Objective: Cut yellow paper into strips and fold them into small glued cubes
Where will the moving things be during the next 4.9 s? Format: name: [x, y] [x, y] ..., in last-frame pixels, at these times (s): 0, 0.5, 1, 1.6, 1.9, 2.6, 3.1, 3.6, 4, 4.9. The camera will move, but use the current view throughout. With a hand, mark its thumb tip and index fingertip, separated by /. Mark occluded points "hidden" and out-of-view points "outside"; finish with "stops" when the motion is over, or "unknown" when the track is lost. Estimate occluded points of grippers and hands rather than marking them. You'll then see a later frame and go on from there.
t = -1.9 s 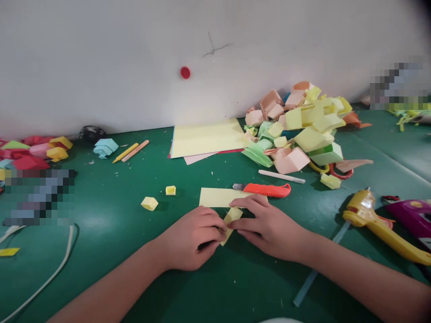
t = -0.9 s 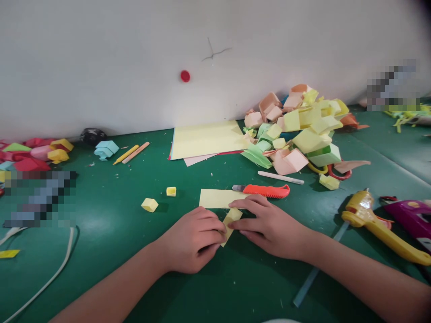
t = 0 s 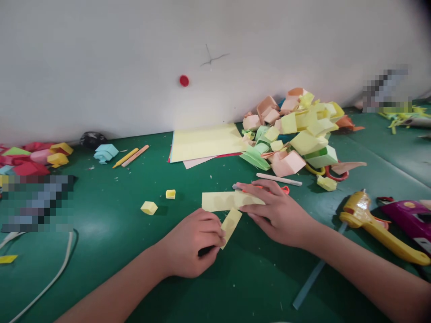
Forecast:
narrow yellow paper strip: [230, 227] [230, 224] [232, 223] [232, 230] [235, 233] [240, 231] [237, 224] [237, 229] stops
left hand: [219, 244]/[229, 250] [231, 229]/[236, 230] [228, 220]/[232, 213] [226, 218]/[233, 208] [234, 217]/[229, 218] [231, 216]/[230, 217] [232, 216]/[235, 222] [224, 216]/[228, 219] [222, 226]/[228, 231] [224, 231]/[225, 235]
right hand: [254, 212]/[241, 213] [251, 214]/[244, 219] [253, 215]/[245, 220] [253, 214]/[245, 218] [250, 215]/[245, 217] [242, 225]/[239, 216] [248, 222]/[244, 226] [246, 227]/[245, 228] [247, 229]/[245, 230] [253, 230]/[245, 232]

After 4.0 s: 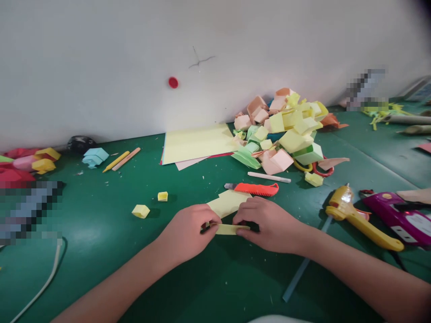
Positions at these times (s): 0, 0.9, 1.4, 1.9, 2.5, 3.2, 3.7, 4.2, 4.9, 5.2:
narrow yellow paper strip: [227, 230] [229, 231] [228, 231] [231, 230] [210, 232] [216, 234] [227, 231] [225, 236] [215, 238] [215, 236]
left hand: [214, 226]/[219, 231] [215, 232]/[217, 235] [210, 242]/[220, 232] [193, 246]/[217, 233] [196, 244]/[214, 238] [191, 243]/[215, 236] [186, 244]/[215, 235] [203, 241]/[210, 241] [205, 235]/[211, 240] [206, 233]/[210, 240]
right hand: [238, 228]/[236, 230] [244, 228]/[237, 231] [249, 235]/[237, 229] [276, 232]/[250, 228] [231, 258]/[221, 240] [236, 254]/[217, 235] [266, 238]/[243, 226] [250, 232]/[239, 225] [223, 239]/[223, 241] [222, 239]/[225, 246]

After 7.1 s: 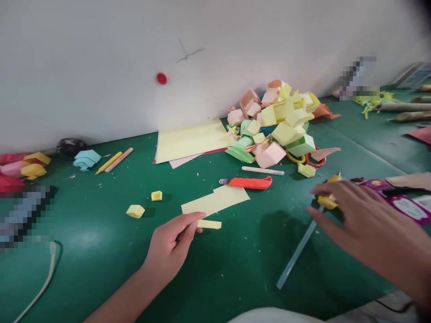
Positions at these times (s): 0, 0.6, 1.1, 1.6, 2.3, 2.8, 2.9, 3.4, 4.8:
narrow yellow paper strip: [208, 224] [203, 232] [208, 235] [206, 230] [207, 230] [207, 230] [207, 230] [208, 231] [212, 231]
yellow hot glue gun: [331, 196] [336, 199] [340, 203] [233, 242] [230, 239] [232, 238] [233, 238] [235, 239] [263, 235]
left hand: [193, 222]/[204, 214] [192, 226]/[192, 221] [197, 224]/[198, 223] stops

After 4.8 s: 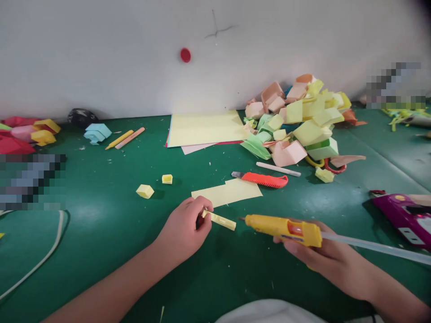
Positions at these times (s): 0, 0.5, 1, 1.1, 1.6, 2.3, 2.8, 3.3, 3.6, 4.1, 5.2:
narrow yellow paper strip: [220, 220] [217, 219] [217, 221] [215, 223] [215, 231] [217, 231] [214, 234] [208, 235] [218, 231] [220, 230] [216, 235]
yellow hot glue gun: [284, 230] [317, 229] [348, 228] [338, 223] stops
left hand: [202, 215]/[208, 213] [205, 212]/[207, 203] [203, 212]/[206, 205] [202, 211]/[206, 206] [206, 216]/[212, 214] [211, 217]/[213, 225] [210, 224]/[211, 230] [202, 228]/[215, 227] [204, 223]/[211, 226] [210, 221]/[209, 226] [208, 221]/[214, 225]

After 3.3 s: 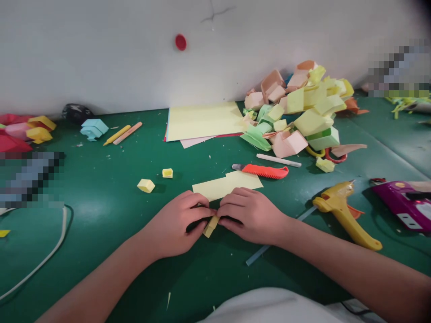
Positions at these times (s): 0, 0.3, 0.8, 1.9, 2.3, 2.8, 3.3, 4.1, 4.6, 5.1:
narrow yellow paper strip: [211, 225] [221, 221] [223, 221] [219, 225] [221, 226] [222, 226] [224, 225] [226, 228] [228, 230] [233, 233]
left hand: [205, 219]/[218, 218] [207, 215]/[214, 217] [213, 212]/[212, 217] [211, 213]/[216, 216] [213, 217]/[218, 220] [216, 218]/[220, 221] [215, 214]/[216, 218] [219, 221]/[219, 224] [228, 237]/[222, 227] [234, 243]/[230, 233]
right hand: [219, 220]/[219, 218] [222, 209]/[222, 213] [221, 209]/[223, 213] [223, 212]/[225, 216] [225, 217]/[229, 222] [225, 216]/[227, 222] [224, 213]/[224, 218] [229, 218]/[232, 222] [233, 219]/[232, 223] [233, 221]/[234, 224]

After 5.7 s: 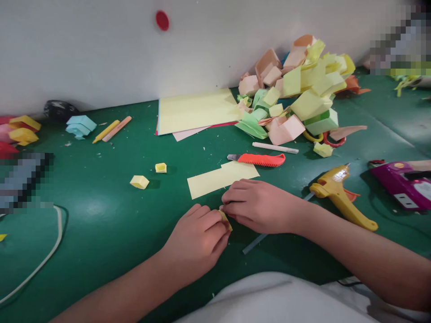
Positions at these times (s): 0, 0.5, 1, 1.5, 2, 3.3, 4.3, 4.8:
narrow yellow paper strip: [227, 221] [225, 219] [225, 219] [223, 221] [219, 224] [210, 199] stops
wide notched yellow paper piece: [224, 179] [224, 179] [224, 179] [224, 179] [220, 178] [219, 185] [218, 191] [218, 191]
left hand: [228, 228]/[226, 236] [230, 228]/[227, 237] [229, 230]/[227, 237] [221, 230]/[212, 237] [223, 247]/[210, 239] [201, 205]/[208, 202] [204, 202]/[212, 202] [202, 205]/[212, 203]
right hand: [231, 213]/[231, 217] [233, 216]/[231, 222] [232, 213]/[226, 214] [229, 212]/[224, 214] [252, 179]/[238, 184] [232, 199]/[220, 195] [229, 208]/[211, 202] [229, 202]/[215, 201]

